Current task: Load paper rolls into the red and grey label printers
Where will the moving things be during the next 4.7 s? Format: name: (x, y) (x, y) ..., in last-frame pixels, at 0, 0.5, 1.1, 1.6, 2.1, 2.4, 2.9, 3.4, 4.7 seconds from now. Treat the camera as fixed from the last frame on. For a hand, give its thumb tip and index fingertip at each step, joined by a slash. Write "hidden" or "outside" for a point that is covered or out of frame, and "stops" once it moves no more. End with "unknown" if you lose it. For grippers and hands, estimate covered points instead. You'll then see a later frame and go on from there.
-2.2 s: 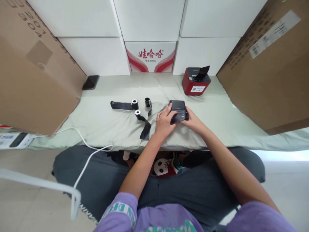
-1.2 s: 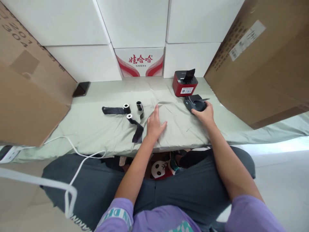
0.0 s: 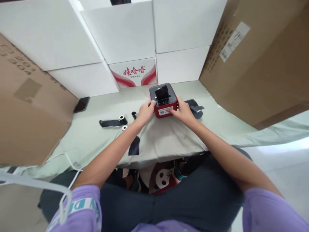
red label printer: (164, 101) (158, 109) stops
small paper roll with black tail: (125, 129) (125, 129) (125, 129) (125, 129) (125, 129) (125, 129) (125, 129) (125, 129) (156, 104)
thin black paper roll: hidden hidden (156, 104) (156, 103) (156, 105) (157, 106) (154, 102) (121, 107) (121, 108)
left hand: (154, 101)/(157, 102) (148, 111)/(150, 108) (148, 111)/(150, 108) (151, 104)/(151, 103) unknown
right hand: (166, 109)/(169, 96) (161, 120)/(164, 107) stops

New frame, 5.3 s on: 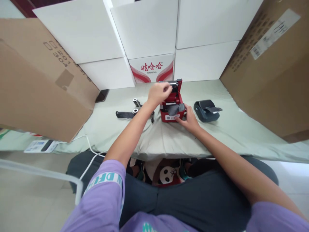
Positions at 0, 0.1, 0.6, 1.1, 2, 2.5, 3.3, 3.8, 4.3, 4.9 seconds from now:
grey label printer: (207, 111) (207, 111) (207, 111) (207, 111) (207, 111) (204, 109) (171, 114) stops
red label printer: (172, 108) (172, 106) (172, 105) (171, 106) (199, 85) stops
left hand: (171, 89)/(170, 92) (169, 81)/(169, 81) (166, 102)/(169, 103) (166, 111)/(166, 101) (195, 92)/(192, 77) (203, 124)/(195, 103) (172, 127)/(163, 109) stops
right hand: (174, 118)/(180, 103) (174, 117)/(180, 103) (182, 107)/(181, 104) (178, 103)/(178, 99) (200, 90)/(202, 83) unknown

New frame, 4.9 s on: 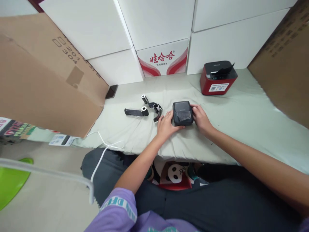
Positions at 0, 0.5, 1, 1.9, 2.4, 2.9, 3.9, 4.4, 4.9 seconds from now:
grey label printer: (183, 113) (183, 113) (182, 112) (182, 109) (182, 111) (180, 102) (187, 114) (183, 113) (182, 110)
black paper roll with white core: (145, 111) (145, 111) (145, 111) (145, 111) (145, 111) (145, 111) (173, 96) (179, 98) (182, 106)
white paper roll with black tail: hidden hidden hidden (181, 106) (168, 83) (156, 93) (159, 94) stops
left hand: (184, 127)/(176, 109) (183, 127)/(177, 110) (183, 126)/(175, 108) (182, 125)/(174, 109) (183, 125)/(174, 109) (182, 124)/(177, 115) (181, 125)/(175, 110) stops

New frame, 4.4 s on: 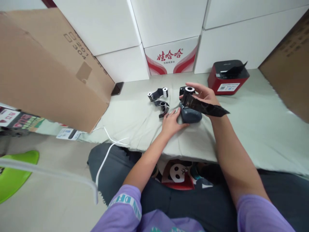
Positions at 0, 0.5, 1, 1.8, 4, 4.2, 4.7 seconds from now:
grey label printer: (190, 111) (189, 109) (190, 109) (193, 112) (242, 104) stops
red label printer: (228, 78) (228, 78) (228, 78) (228, 78) (220, 75) (199, 84) (192, 109)
black paper roll with white core: (189, 96) (190, 105) (190, 106) hidden hidden hidden hidden
left hand: (188, 124)/(181, 108) (185, 124)/(181, 108) (187, 124)/(181, 108) (188, 125)/(187, 107) (212, 75)/(213, 77) (191, 91)/(191, 87) unknown
right hand: (188, 97)/(184, 85) (188, 105)/(184, 101) (191, 92)/(192, 87) (197, 106)/(196, 100) (221, 85)/(231, 77) (201, 102)/(205, 89) (196, 118)/(201, 110)

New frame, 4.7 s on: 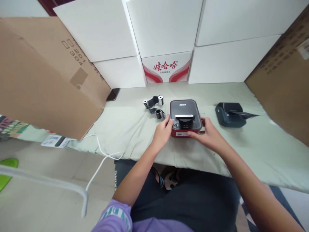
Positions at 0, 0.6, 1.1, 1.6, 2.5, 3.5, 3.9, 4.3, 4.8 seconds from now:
small paper roll with black tail: hidden (183, 116) (184, 116) (138, 105) hidden (138, 115) stops
white paper roll with black tail: (161, 100) (161, 100) (161, 100) (161, 100) (162, 100) (184, 108) (184, 111) (183, 116) hidden
right hand: (190, 127)/(195, 119) (198, 99)/(194, 105) (197, 101)/(194, 104) (196, 100)/(191, 104) (197, 100)/(195, 105) (197, 100)/(194, 105) (198, 100)/(194, 105) (197, 100)/(193, 100) (199, 105)/(197, 105)

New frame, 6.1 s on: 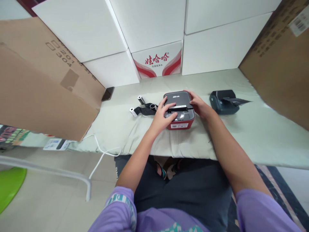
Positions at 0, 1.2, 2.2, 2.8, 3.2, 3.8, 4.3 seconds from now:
grey label printer: (224, 102) (224, 102) (224, 102) (202, 103) (178, 117) stops
red label printer: (179, 110) (181, 108) (210, 76) stops
left hand: (178, 113)/(176, 105) (182, 124)/(173, 99) (211, 87)/(203, 70) (201, 116)/(194, 98) (179, 130)/(170, 112) (181, 131)/(170, 113) (181, 131)/(171, 114)
right hand: (188, 103)/(182, 92) (189, 103)/(189, 110) (231, 71)/(223, 77) (220, 91)/(204, 93) unknown

